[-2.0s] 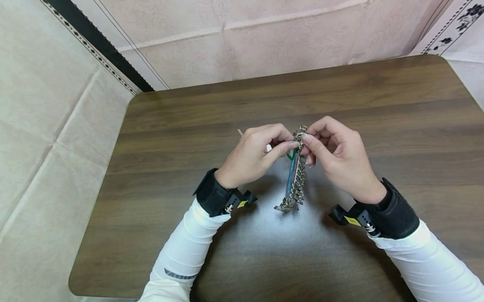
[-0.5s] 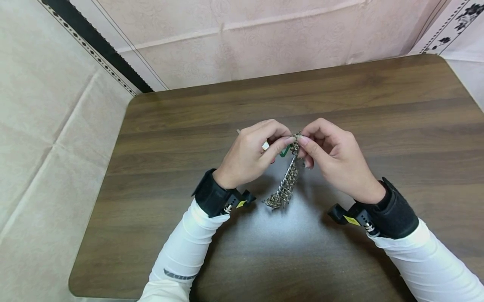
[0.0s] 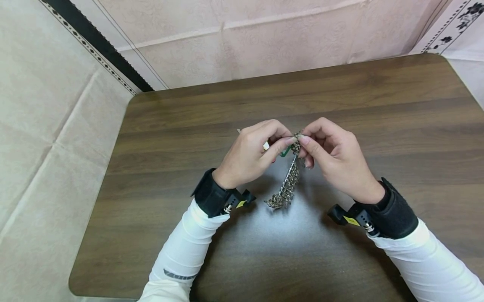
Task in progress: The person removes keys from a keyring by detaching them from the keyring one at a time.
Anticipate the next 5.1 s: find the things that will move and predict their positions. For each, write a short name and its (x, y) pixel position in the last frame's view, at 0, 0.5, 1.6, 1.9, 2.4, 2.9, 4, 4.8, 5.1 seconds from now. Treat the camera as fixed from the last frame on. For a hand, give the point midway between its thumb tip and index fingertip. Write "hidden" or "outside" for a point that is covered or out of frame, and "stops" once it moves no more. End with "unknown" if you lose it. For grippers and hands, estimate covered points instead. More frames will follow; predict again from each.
metal key organizer plate with rings and blue handle: (290, 172) (291, 172) (292, 171) (292, 172) (290, 172) (287, 172) (285, 173) (303, 168) (320, 164)
key with green tag: (286, 151) (287, 151) (289, 150) (288, 150) (291, 153) (288, 157) (288, 156) (276, 147) (278, 151)
left hand: (290, 144) (290, 144) (293, 143) (293, 143) (292, 144) (293, 147) (290, 145) (277, 138) (278, 142)
right hand: (298, 141) (299, 140) (300, 140) (300, 140) (300, 140) (299, 141) (297, 141) (313, 131) (330, 127)

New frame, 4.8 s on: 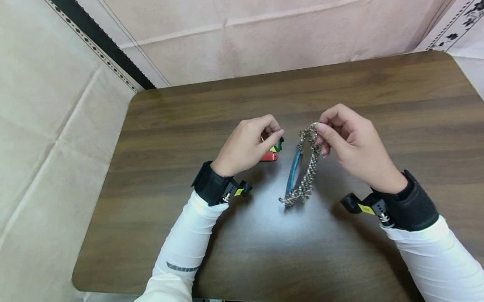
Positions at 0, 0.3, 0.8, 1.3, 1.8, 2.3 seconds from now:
metal key organizer plate with rings and blue handle: (306, 166) (323, 162) (335, 155) (348, 149) stops
key with green tag: (278, 145) (281, 149) (287, 158) (288, 163) (288, 169) (291, 171)
left hand: (280, 136) (281, 140) (286, 151) (289, 155) (292, 158) (294, 163)
right hand: (316, 128) (333, 125) (361, 124) (380, 120) (382, 122) (373, 135)

